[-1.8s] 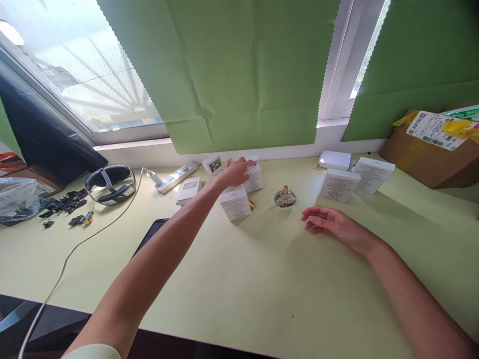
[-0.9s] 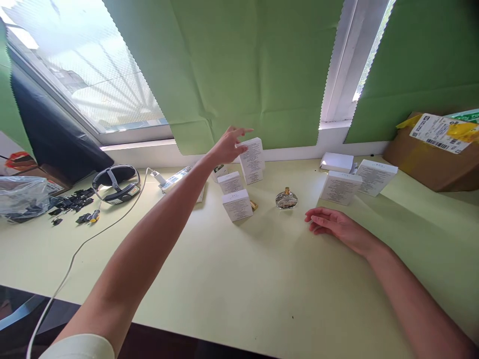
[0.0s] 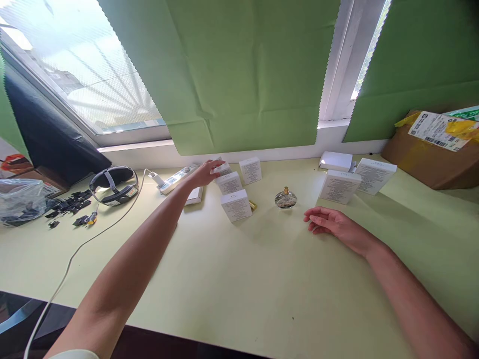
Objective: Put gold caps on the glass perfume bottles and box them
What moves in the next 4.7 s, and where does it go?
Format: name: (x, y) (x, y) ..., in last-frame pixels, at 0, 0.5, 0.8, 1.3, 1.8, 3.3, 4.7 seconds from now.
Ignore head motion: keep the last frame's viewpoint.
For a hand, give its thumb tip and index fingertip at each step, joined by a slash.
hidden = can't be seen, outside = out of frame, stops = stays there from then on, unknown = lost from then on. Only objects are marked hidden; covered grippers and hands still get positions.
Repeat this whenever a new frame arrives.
left hand: (221, 173)/(224, 163) (225, 170)/(227, 164) (225, 170)/(227, 165) (231, 175)/(232, 172) (232, 176)/(235, 173) (226, 183)/(235, 174) (281, 242)/(290, 233)

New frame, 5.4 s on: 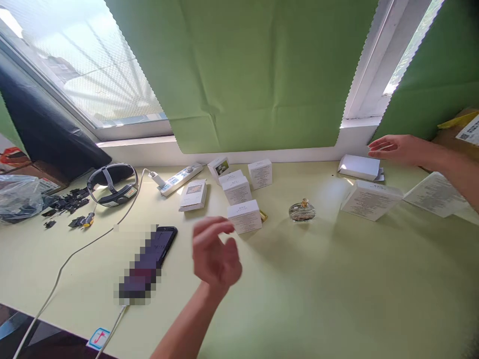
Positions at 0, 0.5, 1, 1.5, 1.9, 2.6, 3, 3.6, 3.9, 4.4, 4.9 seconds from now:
white perfume box with orange flower picture: (193, 195) (198, 190) (275, 223) (336, 248) (329, 243) stops
left hand: (228, 235)/(228, 225) (209, 195)/(194, 182) (262, 257)/(234, 203) (318, 287)/(307, 234) (312, 278)/(297, 224) (299, 256)/(301, 230) (301, 258)/(301, 227) (302, 260)/(300, 225) (303, 262)/(305, 229) (310, 270)/(303, 227) (316, 284)/(309, 232)
right hand: (366, 154)/(369, 151) (358, 166)/(361, 155) (364, 266)/(331, 212) (361, 256)/(340, 217) (354, 251)/(349, 211) (352, 245)/(347, 210) (352, 242)/(347, 208) (352, 244)/(347, 209) (351, 245)/(343, 210) stops

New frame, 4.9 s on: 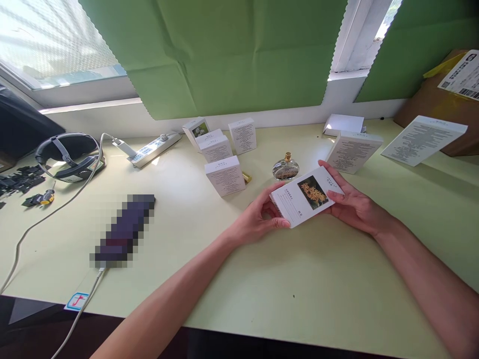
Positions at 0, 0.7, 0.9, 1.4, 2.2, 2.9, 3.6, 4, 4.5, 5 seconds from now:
white perfume box with orange flower picture: (306, 196) (306, 214) (301, 225) (295, 241) (288, 207) (284, 203) (293, 228) stops
plain white cardboard box insert: (344, 125) (344, 125) (344, 125) (344, 125) (344, 125) (340, 128) (319, 190) (307, 191) (307, 187) (304, 185)
left hand: (293, 227)/(288, 184) (288, 217)/(284, 185) (289, 216)/(289, 188) (290, 226)/(295, 207) (280, 213)/(279, 194) (282, 213)/(282, 189) (282, 207)/(281, 198) (270, 195)/(272, 200) (283, 211)/(278, 179) (286, 214)/(276, 187)
right hand: (327, 190)/(323, 161) (317, 201)/(309, 186) (312, 207)/(300, 198) (311, 213)/(295, 208) (336, 191)/(323, 188) (336, 132)/(349, 117) (344, 161)/(322, 174) (329, 168)/(324, 184) (329, 168)/(324, 167) (328, 185)/(307, 181)

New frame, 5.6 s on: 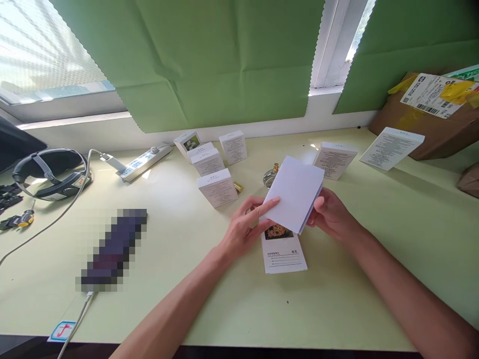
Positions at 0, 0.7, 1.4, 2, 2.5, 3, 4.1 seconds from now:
white perfume box with orange flower picture: (283, 247) (284, 241) (257, 255) (289, 269) (294, 264) (290, 245) (282, 249)
plain white cardboard box insert: (294, 194) (309, 173) (301, 180) (283, 196) (276, 204) (297, 172) (311, 187)
left hand: (269, 221)/(277, 199) (274, 219)/(266, 212) (256, 217)/(254, 217) (275, 231)/(274, 223) (273, 229)/(279, 215) (274, 216)/(264, 192) (279, 227)/(277, 213)
right hand: (318, 200)/(299, 198) (320, 178)/(307, 177) (315, 189)/(299, 184) (296, 213)/(283, 187) (287, 218)/(277, 193) (300, 192)/(303, 185) (337, 179)/(292, 187)

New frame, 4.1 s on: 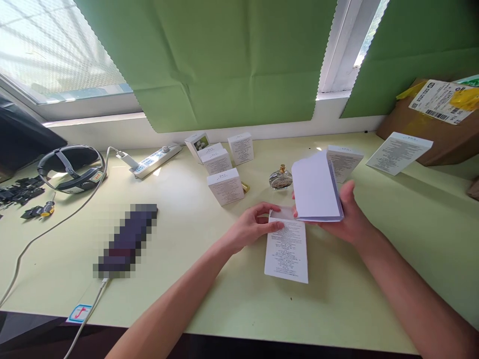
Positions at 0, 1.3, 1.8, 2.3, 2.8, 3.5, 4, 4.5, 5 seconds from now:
white perfume box with orange flower picture: (287, 246) (292, 227) (291, 228) (289, 223) (290, 224) (291, 224) (291, 219) stops
plain white cardboard box insert: (317, 187) (317, 183) (288, 191) (291, 191) (291, 195) (291, 199) stops
left hand: (284, 224)/(282, 212) (287, 229)/(277, 201) (287, 227)/(278, 202) (284, 225)/(276, 201) (284, 225)/(276, 198) (284, 229)/(281, 196) (283, 228)/(269, 186) (277, 222)/(277, 207) (276, 222)/(280, 211)
right hand: (342, 180)/(298, 187) (313, 210)/(314, 194) (302, 209)/(300, 205) (304, 210)/(300, 195) (308, 207)/(302, 191) unknown

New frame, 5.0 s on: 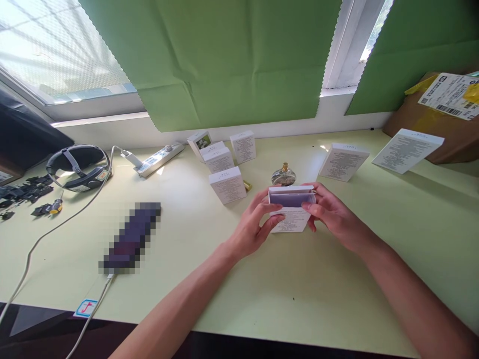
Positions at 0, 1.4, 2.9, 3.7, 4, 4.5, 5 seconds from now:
white perfume box with orange flower picture: (291, 217) (299, 214) (295, 206) (237, 245) (217, 280) (197, 298) (203, 302)
left hand: (278, 221)/(283, 210) (282, 224)/(283, 205) (276, 222)/(290, 214) (257, 201)/(251, 194) (260, 205)/(253, 195) (260, 204)/(257, 195) (263, 203)/(259, 194)
right hand: (303, 202)/(296, 191) (304, 221)/(287, 201) (303, 204)/(293, 194) (317, 183)/(303, 191) (252, 339)/(244, 237) (230, 303)/(230, 266) (231, 300)/(227, 272)

